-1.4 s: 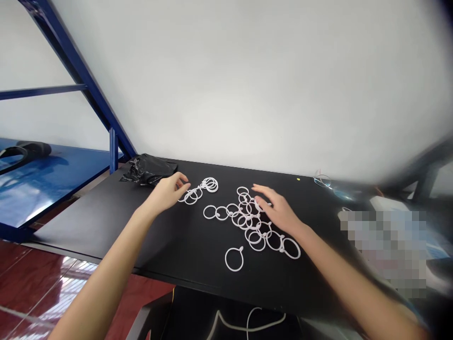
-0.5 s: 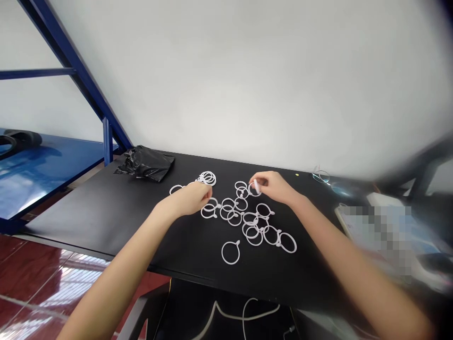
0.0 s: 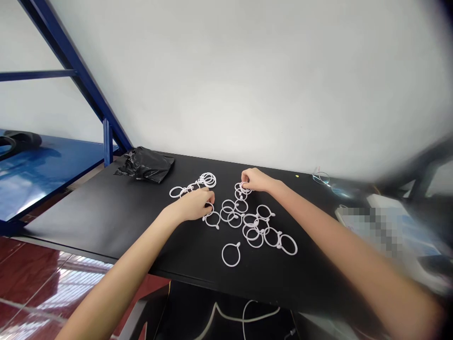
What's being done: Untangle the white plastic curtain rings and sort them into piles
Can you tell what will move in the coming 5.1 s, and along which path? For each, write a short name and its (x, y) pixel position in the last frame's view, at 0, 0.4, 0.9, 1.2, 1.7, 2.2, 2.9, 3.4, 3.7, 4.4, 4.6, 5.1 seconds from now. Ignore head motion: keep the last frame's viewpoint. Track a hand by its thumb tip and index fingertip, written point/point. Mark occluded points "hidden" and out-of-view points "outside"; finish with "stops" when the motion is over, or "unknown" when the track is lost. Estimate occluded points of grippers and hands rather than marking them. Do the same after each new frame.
bunch of white curtain rings: (211, 215) (215, 216) (232, 197) (241, 212) (229, 210) (227, 211) (229, 215) (226, 208) (228, 208) (230, 209) (231, 211) (235, 212)
left hand: (207, 206)/(211, 205) (214, 212)/(216, 213) (236, 193)/(229, 193) (249, 208)/(248, 192) (241, 199)/(242, 195) (242, 196)/(248, 198) (246, 206)/(244, 188) (237, 196)/(243, 197) (237, 197)/(240, 198) (242, 199)/(246, 197) (246, 201)/(257, 193) (254, 208)/(265, 201)
right hand: (246, 187)/(245, 185) (254, 189)/(251, 186) (258, 179)/(265, 180) (247, 199)/(254, 201) (244, 215)/(245, 205) (253, 189)/(253, 189) (254, 189)/(259, 188) (257, 200)/(258, 189) (247, 202)/(248, 205) (243, 213)/(243, 207) (239, 228)/(240, 206) (227, 229)/(233, 219)

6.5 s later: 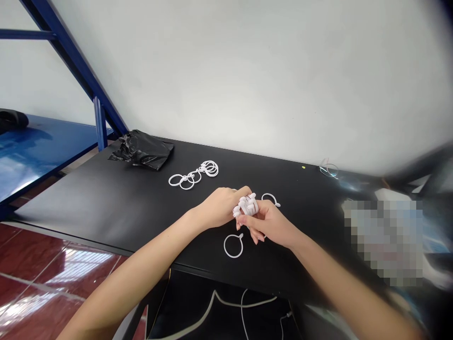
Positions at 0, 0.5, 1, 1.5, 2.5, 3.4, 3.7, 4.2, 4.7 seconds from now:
bunch of white curtain rings: (246, 207) (245, 206) (244, 208) (243, 207) (248, 204) (269, 187) (249, 154) (203, 169) (205, 169)
left hand: (244, 211)/(246, 204) (243, 208)/(244, 205) (244, 208)/(252, 203) (255, 212)/(257, 213) (241, 208)/(251, 200) (251, 194)/(253, 193) (253, 207)/(252, 210) (249, 210)/(247, 213) (244, 203)/(243, 206)
right hand: (237, 219)/(238, 224) (245, 209)/(240, 220) (246, 208)/(250, 225) (252, 214)/(252, 235) (231, 220)/(236, 217) (262, 190)/(255, 198) (233, 158)/(231, 163) (203, 180)/(207, 177) (208, 174)/(208, 166)

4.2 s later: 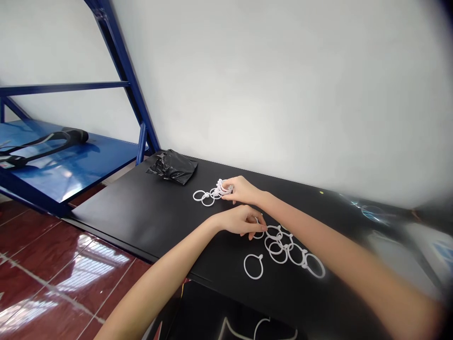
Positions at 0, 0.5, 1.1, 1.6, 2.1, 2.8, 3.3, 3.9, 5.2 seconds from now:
white plastic curtain ring: (253, 266) (253, 266) (253, 266) (253, 266) (253, 266) (253, 266) (253, 266) (253, 266) (263, 249)
left hand: (269, 231)/(266, 234) (264, 224)/(262, 227) (252, 227)/(253, 215) (235, 200)/(248, 201) (240, 202)/(249, 203) (249, 220)/(258, 214) (254, 214)/(253, 216) (265, 230)/(272, 229) (259, 209)/(269, 214)
right hand: (224, 198)/(228, 196) (229, 193)/(228, 186) (278, 233)/(279, 227) (281, 222)/(281, 228) (281, 221)/(281, 228) (271, 242)/(272, 233) (274, 237)/(275, 239) (283, 233)/(280, 233) (270, 246)/(264, 241)

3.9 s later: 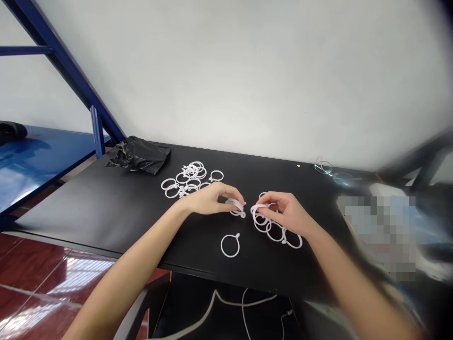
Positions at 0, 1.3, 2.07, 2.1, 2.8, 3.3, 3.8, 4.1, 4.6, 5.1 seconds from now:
bunch of white curtain rings: (236, 206) (235, 197) (229, 197) (229, 197) (233, 199) (232, 199) (230, 197) (231, 199) (230, 199) (250, 220)
white plastic curtain ring: (230, 246) (240, 227) (241, 227) (241, 226) (228, 238) (229, 233) (243, 223) (245, 223) (268, 198) (256, 192)
left hand: (239, 209)/(246, 207) (234, 189)/(244, 192) (240, 188)/(241, 188) (240, 187)/(241, 188) (236, 190)/(240, 194) (236, 189)/(239, 192) (235, 187)/(239, 190) (237, 190)/(240, 192) (238, 189)/(240, 192) (260, 212)/(257, 179)
right hand: (258, 209)/(256, 209) (245, 223)/(240, 220) (246, 221)/(240, 214) (246, 220)/(241, 215) (242, 217)/(244, 214) (237, 225)/(235, 216) (248, 217)/(249, 220) (245, 215)/(241, 218) (273, 194)/(268, 196) (260, 190)/(257, 186)

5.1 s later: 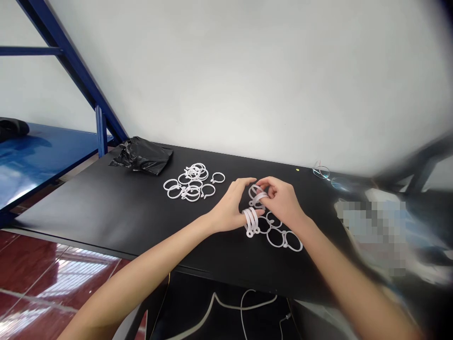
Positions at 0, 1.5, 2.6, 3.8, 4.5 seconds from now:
bunch of white curtain rings: (251, 221) (241, 210) (238, 203) (247, 216) (244, 210)
left hand: (261, 214)/(259, 182) (254, 207)/(258, 195) (255, 200)/(265, 187) (250, 218)/(262, 204) (242, 209)/(247, 209)
right hand: (261, 193)/(258, 189) (248, 207)/(246, 196) (247, 224)/(251, 198) (244, 214)/(241, 229) (247, 206)/(249, 219)

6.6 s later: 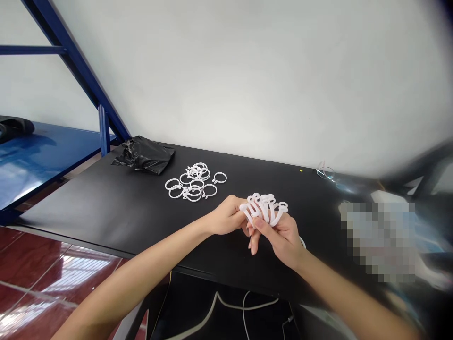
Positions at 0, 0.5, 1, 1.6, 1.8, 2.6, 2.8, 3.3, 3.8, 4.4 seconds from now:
left hand: (254, 213)/(248, 229) (247, 201)/(241, 213) (250, 211)/(243, 226) (247, 212)/(247, 228) (252, 217)/(251, 233) (252, 210)/(257, 211) (252, 208)/(256, 208) (252, 208)/(241, 217) (252, 205)/(246, 220) (249, 201)/(240, 213)
right hand: (255, 220)/(250, 238) (257, 207)/(246, 223) (251, 216)/(245, 223) (256, 211)/(253, 237) (259, 215)/(255, 239) (264, 217)/(255, 242) (263, 221)/(255, 241) (262, 217)/(263, 239) (260, 210)/(259, 231) (256, 211)/(252, 229)

